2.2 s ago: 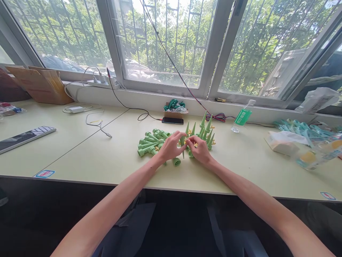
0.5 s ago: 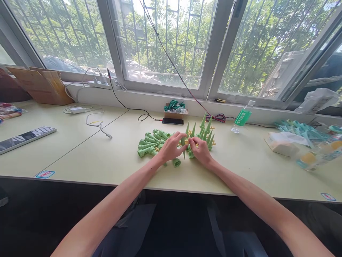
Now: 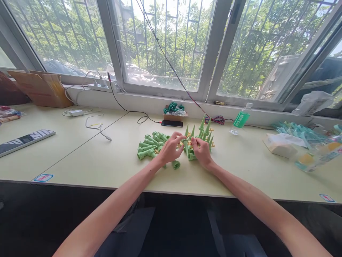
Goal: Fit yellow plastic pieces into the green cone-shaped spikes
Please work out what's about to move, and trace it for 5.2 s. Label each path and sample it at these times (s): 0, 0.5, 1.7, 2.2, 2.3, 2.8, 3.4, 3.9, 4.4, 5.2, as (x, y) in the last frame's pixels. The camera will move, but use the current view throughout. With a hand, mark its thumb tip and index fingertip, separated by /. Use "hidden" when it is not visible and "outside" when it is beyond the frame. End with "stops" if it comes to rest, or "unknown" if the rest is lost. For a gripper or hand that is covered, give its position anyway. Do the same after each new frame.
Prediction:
green cone-shaped spike: (185, 145) (184, 144) (185, 144) (185, 144) (185, 144) (185, 143) (180, 138) (182, 132) (183, 134) (183, 134)
left hand: (183, 145)/(188, 140) (187, 147)/(188, 143) (187, 145)/(187, 149) (187, 146)/(186, 151) (187, 146)/(187, 151) (187, 146)/(190, 144) (181, 138)/(183, 138) (183, 133)/(184, 133) (183, 134)/(185, 131) (177, 140)/(178, 140)
right hand: (192, 137)/(194, 148) (192, 138)/(195, 149) (189, 140)/(193, 151) (189, 141)/(193, 151) (189, 140)/(193, 151) (192, 138)/(192, 149) (187, 146)/(189, 156) (177, 155)/(184, 164) stops

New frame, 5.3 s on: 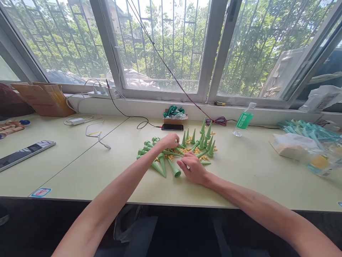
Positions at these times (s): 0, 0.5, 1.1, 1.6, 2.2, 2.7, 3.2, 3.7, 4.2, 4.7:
green cone-shaped spike: hidden (179, 145) (181, 140) (185, 144) (179, 140) (178, 140) (177, 138) (178, 139) stops
left hand: (178, 145)/(179, 144) (176, 147)/(178, 145) (176, 139)/(177, 142) (184, 147)/(187, 146) (181, 145)/(181, 148) (179, 145)/(180, 147) (180, 145)/(179, 145) (180, 145)/(178, 146) stops
right hand: (178, 162)/(185, 171) (178, 161)/(185, 170) (178, 162)/(185, 171) (172, 172)/(177, 172) (176, 166)/(183, 172) (178, 169)/(184, 174) (185, 141)/(188, 146) (186, 146)/(185, 149) (185, 150)/(184, 151) (185, 150)/(184, 152)

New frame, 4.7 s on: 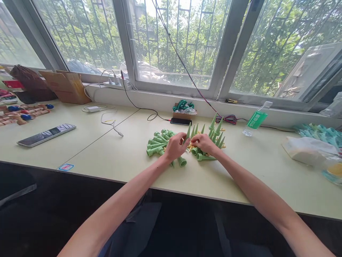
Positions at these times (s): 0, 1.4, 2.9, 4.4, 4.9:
right hand: (192, 144)/(191, 145) (194, 138)/(188, 137) stops

